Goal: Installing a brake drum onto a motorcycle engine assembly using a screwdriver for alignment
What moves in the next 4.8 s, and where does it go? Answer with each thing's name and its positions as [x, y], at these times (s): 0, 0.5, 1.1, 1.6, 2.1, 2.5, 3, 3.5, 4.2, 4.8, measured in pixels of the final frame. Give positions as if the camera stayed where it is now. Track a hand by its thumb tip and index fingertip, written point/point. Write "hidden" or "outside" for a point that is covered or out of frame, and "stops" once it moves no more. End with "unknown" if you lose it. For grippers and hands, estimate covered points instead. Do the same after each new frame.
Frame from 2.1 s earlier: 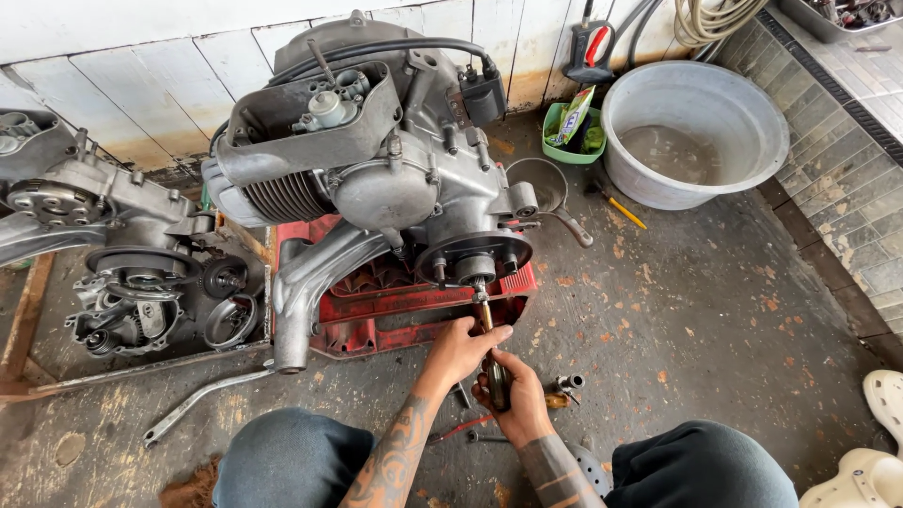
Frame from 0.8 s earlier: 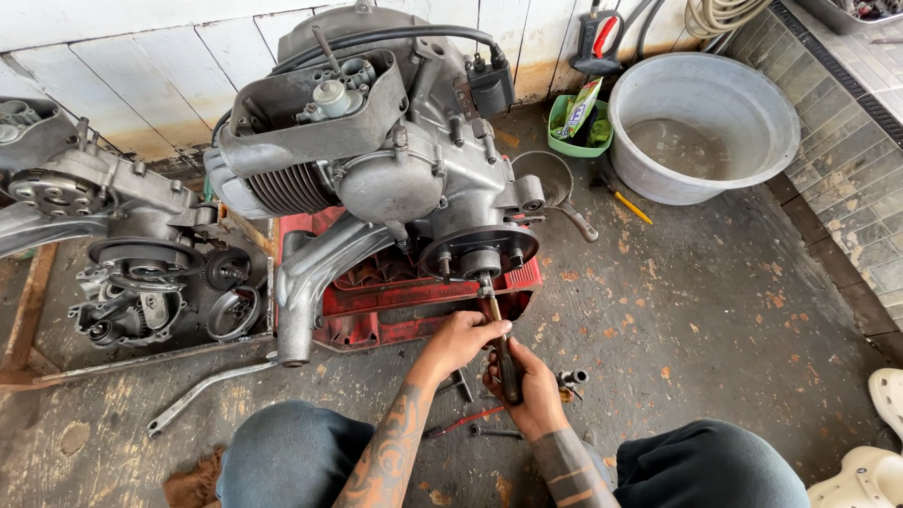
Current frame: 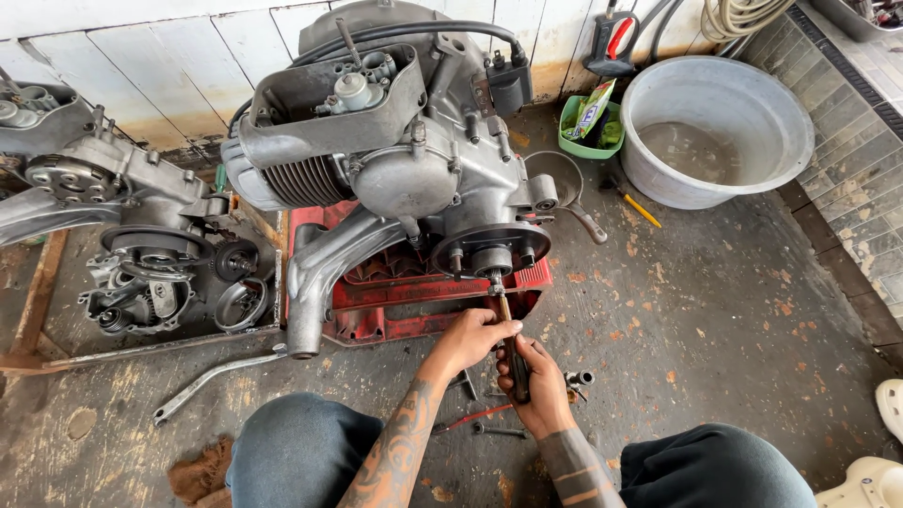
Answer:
left hand: [514, 328]/[508, 340] [516, 331]/[506, 339] [445, 300]/[415, 279] [458, 300]/[418, 278] stops
right hand: [524, 338]/[513, 340] [504, 364]/[519, 337] [508, 360]/[518, 321] [511, 357]/[518, 318] [513, 353]/[519, 318] [513, 352]/[519, 317] [510, 352]/[516, 316] [509, 352]/[516, 317] [521, 344]/[518, 315] [517, 343]/[509, 322]

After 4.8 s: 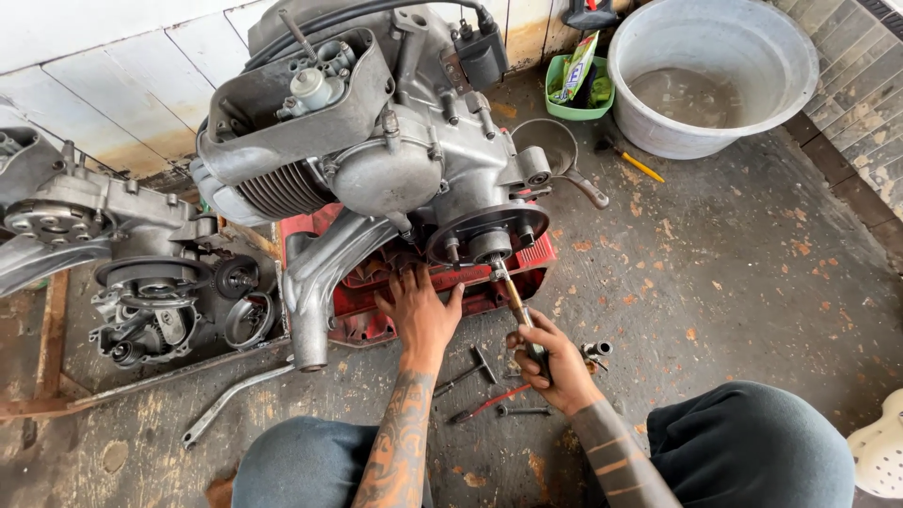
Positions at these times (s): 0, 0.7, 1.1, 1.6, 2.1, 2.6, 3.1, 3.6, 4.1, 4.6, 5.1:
dark-handled screwdriver: [521, 313] [520, 310] [520, 309] [521, 308] [521, 310] [523, 310] [525, 306] [543, 289] stops
right hand: [525, 324]/[515, 303] [521, 326]/[519, 288] [518, 323]/[517, 288] [518, 320]/[516, 290] [520, 319]/[518, 290] [522, 317]/[518, 288] [530, 317]/[523, 290] [551, 309]/[543, 277] stops

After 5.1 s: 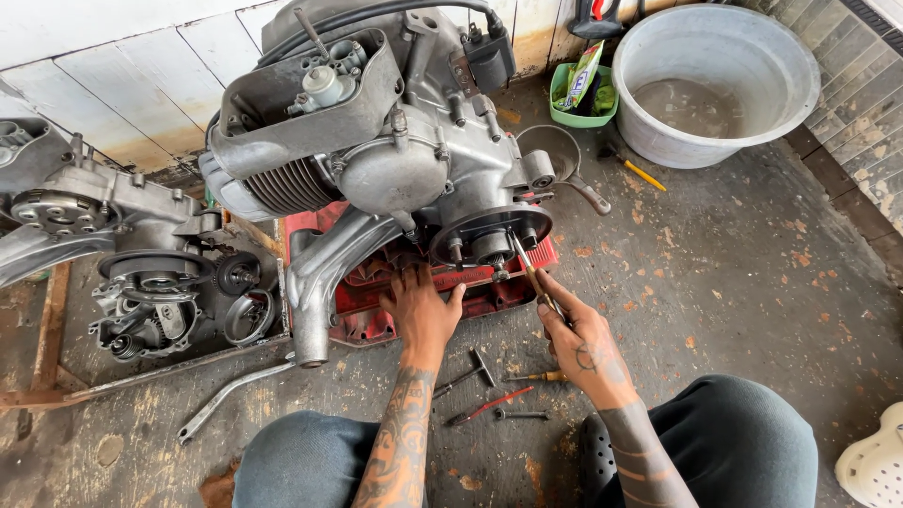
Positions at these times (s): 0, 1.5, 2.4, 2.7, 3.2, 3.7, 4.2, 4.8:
dark-handled screwdriver: [536, 285] [533, 285] [530, 288] [529, 289] [527, 288] [527, 288] [488, 312] [487, 310]
right hand: [547, 309]/[539, 277] [539, 308]/[533, 273] [530, 311]/[527, 270] [528, 310]/[526, 272] [527, 308]/[523, 270] [528, 304]/[527, 265] [484, 337]/[487, 284] [484, 326]/[484, 279]

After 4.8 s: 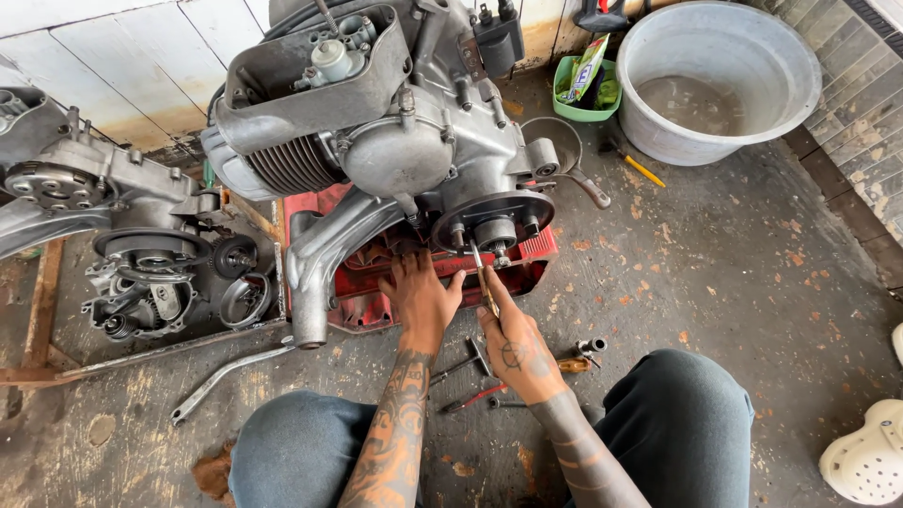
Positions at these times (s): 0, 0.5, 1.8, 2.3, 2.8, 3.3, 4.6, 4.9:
right hand: [485, 312]/[485, 266] [483, 315]/[489, 268] [489, 305]/[488, 271] [491, 304]/[491, 272] stops

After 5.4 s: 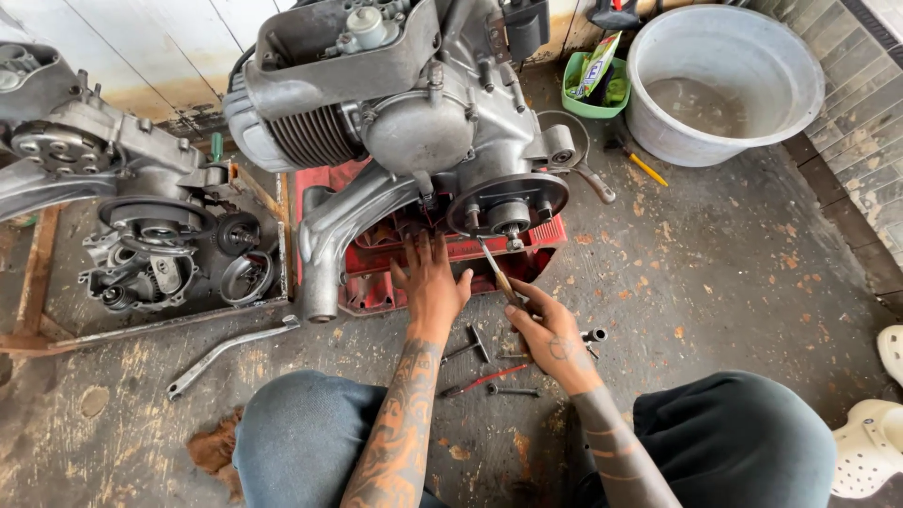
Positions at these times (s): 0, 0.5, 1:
dark-handled screwdriver: [508, 292] [523, 362] [504, 413]
left hand: [469, 274]/[439, 239] [475, 292]/[450, 257] [456, 334]/[441, 304]
right hand: [511, 311]/[509, 282] [518, 371]/[525, 364] [511, 410]/[499, 397]

